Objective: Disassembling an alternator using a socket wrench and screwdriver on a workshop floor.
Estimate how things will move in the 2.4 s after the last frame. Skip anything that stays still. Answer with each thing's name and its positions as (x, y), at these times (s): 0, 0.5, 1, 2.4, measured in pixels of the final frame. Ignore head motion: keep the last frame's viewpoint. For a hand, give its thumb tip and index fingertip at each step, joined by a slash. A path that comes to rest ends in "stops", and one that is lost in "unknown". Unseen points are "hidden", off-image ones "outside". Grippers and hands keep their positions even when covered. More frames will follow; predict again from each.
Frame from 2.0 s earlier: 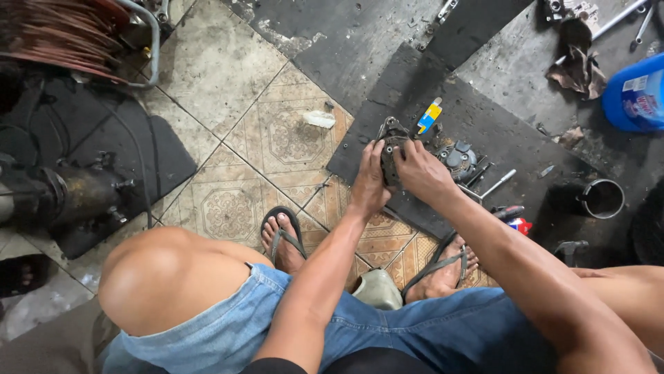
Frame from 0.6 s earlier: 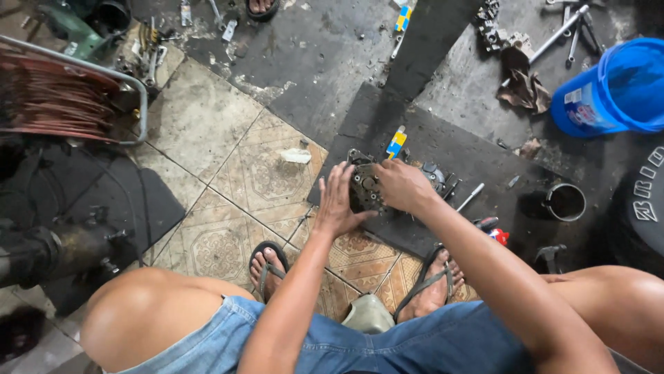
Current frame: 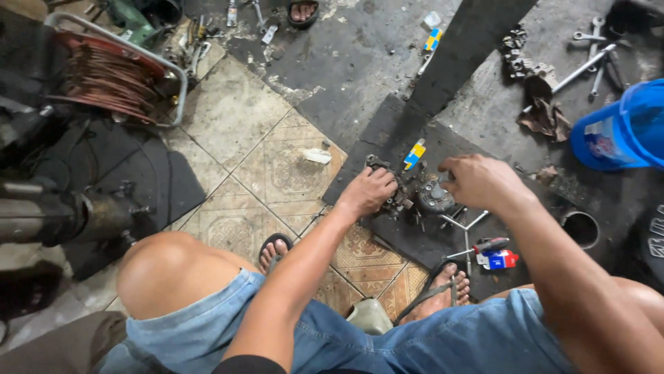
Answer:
right hand: (443, 184)/(448, 174) (386, 207)/(407, 176) (383, 206)/(402, 174) (389, 211)/(400, 175)

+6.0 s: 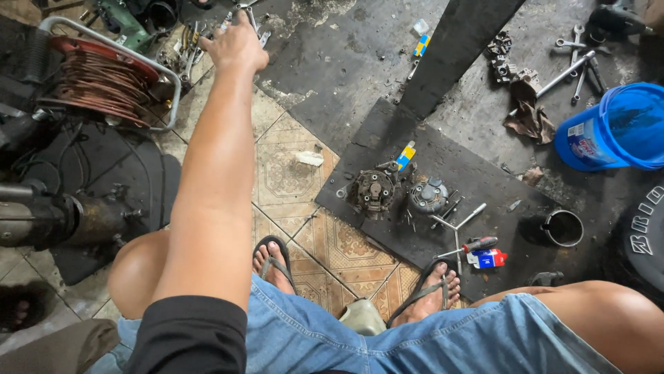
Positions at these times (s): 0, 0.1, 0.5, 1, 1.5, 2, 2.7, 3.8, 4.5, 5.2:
dirty alternator body: (373, 191) (373, 191) (373, 191) (373, 191) (373, 191) (374, 192) (372, 190) (390, 215) stops
short thin metal wire: hidden hidden hidden hidden hidden hidden hidden (275, 41) (401, 163) (405, 172)
left hand: (252, 59)/(237, 10) (249, 59)/(235, 8) (248, 54)/(232, 4) (284, 62)/(281, 51) (370, 177)/(371, 167) (374, 217)/(367, 177) (375, 216)/(365, 178) (282, 41)/(290, 45) (392, 153)/(396, 167) (410, 174)/(412, 181)

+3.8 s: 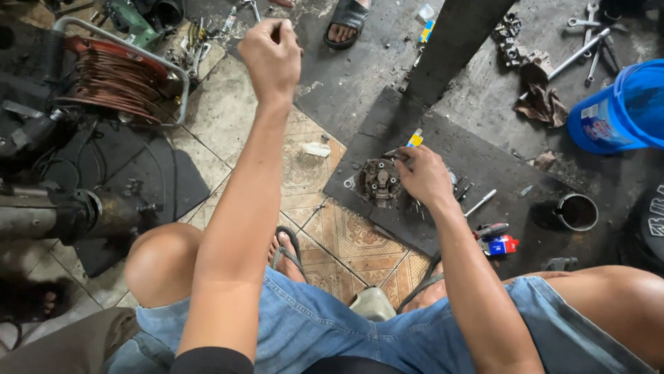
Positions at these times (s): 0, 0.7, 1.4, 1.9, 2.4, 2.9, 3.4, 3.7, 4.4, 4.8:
red and black screwdriver: (485, 233) (485, 233) (485, 233) (501, 222) hidden hidden hidden hidden hidden hidden
short thin metal wire: (282, 25) (412, 150) (416, 160) (414, 167) (495, 51) outside outside outside hidden hidden
left hand: (289, 24)/(297, 28) (403, 139)/(407, 154) (421, 162)/(423, 168) (413, 169)/(415, 177) (491, 49)/(501, 48) outside outside outside outside outside
right hand: (402, 166)/(402, 152) (422, 158)/(421, 155) (513, 180)/(513, 173) (487, 234)/(487, 225) (564, 114)/(571, 95) (647, 63)/(660, 35) (593, 49)/(582, 37) (585, 39)/(606, 8) (580, 54)/(575, 37) (559, 98)/(552, 63)

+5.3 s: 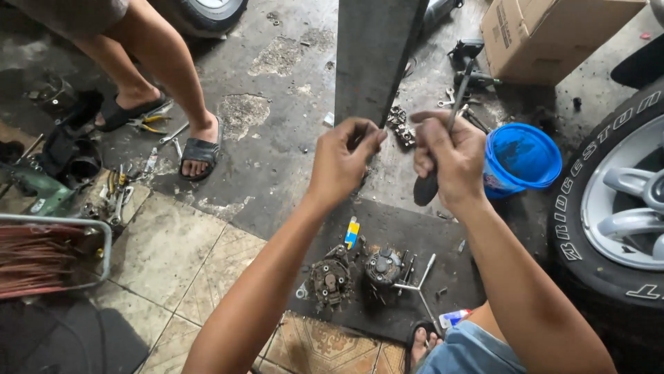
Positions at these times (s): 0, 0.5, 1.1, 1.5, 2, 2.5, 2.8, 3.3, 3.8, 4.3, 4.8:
red and black screwdriver: (444, 140) (404, 195) (350, 221) (344, 223) (372, 218) (430, 220) (413, 274) stops
short thin metal wire: (380, 130) (370, 203) (342, 221) (327, 223) (342, 232) (233, 197) (254, 205) (297, 223) (288, 235) (282, 248) (186, 242)
left hand: (384, 133)/(380, 135) (364, 203)/(368, 213) (331, 223)/(338, 234) (324, 238)/(324, 229) (337, 238)/(341, 241) (232, 195)/(234, 193) (173, 181)/(150, 166) (286, 225)/(286, 218) (273, 227)/(276, 226) (281, 241)/(283, 236) (179, 236)/(188, 234)
right hand: (430, 121)/(419, 120) (377, 180)/(377, 185) (350, 202)/(348, 202) (345, 196)/(345, 207) (355, 219)/(351, 212) (417, 204)/(424, 204) (437, 245)/(439, 242) (325, 234)/(319, 215) (301, 242)/(297, 238) (287, 251)/(292, 239) (229, 200)/(188, 168)

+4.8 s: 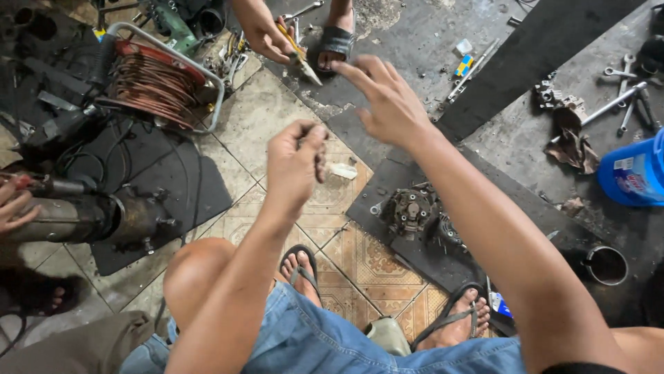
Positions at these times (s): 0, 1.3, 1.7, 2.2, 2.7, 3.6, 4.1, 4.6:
yellow-handled pliers: (298, 54) (454, 246) (461, 236) (466, 233) (494, 263) (488, 244) (484, 244) (518, 252)
short thin metal wire: (324, 140) (441, 205) (445, 209) (447, 214) (460, 265) (453, 240) (447, 221) (430, 216)
left hand: (320, 132)/(328, 133) (436, 205)/(441, 200) (439, 207)/(445, 206) (444, 211)/(445, 209) (450, 260)/(453, 270) (445, 243)/(450, 250) (440, 223)/(445, 231) (424, 216)/(429, 224)
right hand: (363, 112)/(342, 60) (441, 231)/(436, 231) (446, 268)/(436, 229) (449, 263)/(441, 236) (480, 252)/(467, 243) (474, 244)/(470, 234) (467, 268)/(465, 253) (494, 277)/(489, 249)

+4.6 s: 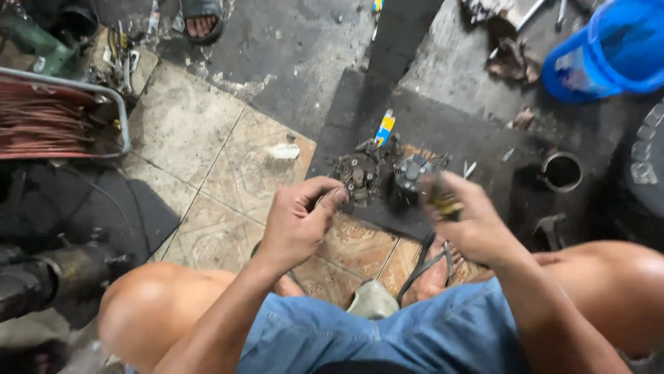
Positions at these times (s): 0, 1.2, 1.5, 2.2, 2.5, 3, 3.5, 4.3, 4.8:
yellow-handled pliers: (444, 201) (406, 228) (408, 236) (409, 227) (418, 223) (478, 202) (404, 234) (456, 190) (441, 221)
short thin metal wire: (345, 191) (376, 212) (373, 224) (369, 219) (371, 222) (337, 204) (364, 208) (314, 201) (323, 205)
left hand: (340, 193)/(347, 199) (352, 222)/(372, 215) (353, 220)/(373, 217) (364, 216)/(373, 218) (366, 222)/(378, 225) (328, 213)/(341, 205) (341, 222)/(360, 205) (309, 207)/(313, 199) (320, 208)/(324, 201)
right hand: (436, 226)/(424, 200) (401, 240)/(376, 214) (400, 252)/(383, 244) (405, 248)/(384, 234) (411, 241)/(394, 230) (440, 234)/(436, 206) (405, 258)/(386, 246) (463, 204)/(457, 186) (423, 206)/(422, 194)

